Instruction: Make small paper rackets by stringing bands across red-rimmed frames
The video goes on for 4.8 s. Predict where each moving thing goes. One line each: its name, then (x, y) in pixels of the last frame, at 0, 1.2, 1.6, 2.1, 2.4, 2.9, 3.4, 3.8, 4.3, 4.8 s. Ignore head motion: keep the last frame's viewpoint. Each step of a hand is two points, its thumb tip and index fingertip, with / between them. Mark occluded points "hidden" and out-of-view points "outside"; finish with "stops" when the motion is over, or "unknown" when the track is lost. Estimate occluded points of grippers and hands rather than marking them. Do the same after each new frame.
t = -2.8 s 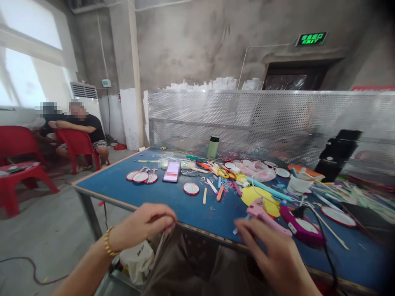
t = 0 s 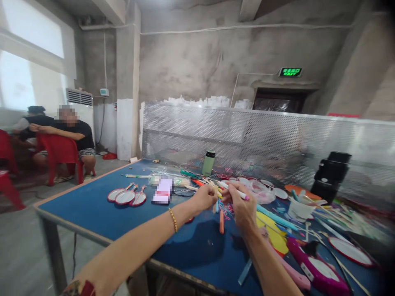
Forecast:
white marker with magenta end: (235, 192) (240, 203) (240, 204) (238, 206) stops
small flat wooden stick: (214, 188) (214, 195) (213, 195) (214, 197) (217, 200) stops
left hand: (217, 201)/(216, 201) (218, 192)/(217, 192) (219, 194)/(222, 193) (220, 200)/(220, 195) (224, 201)/(224, 200) (228, 199)/(224, 208) stops
right hand: (230, 184)/(227, 184) (235, 197)/(232, 191) (236, 195)/(234, 190) (233, 198)/(231, 193) (231, 199)/(228, 195) stops

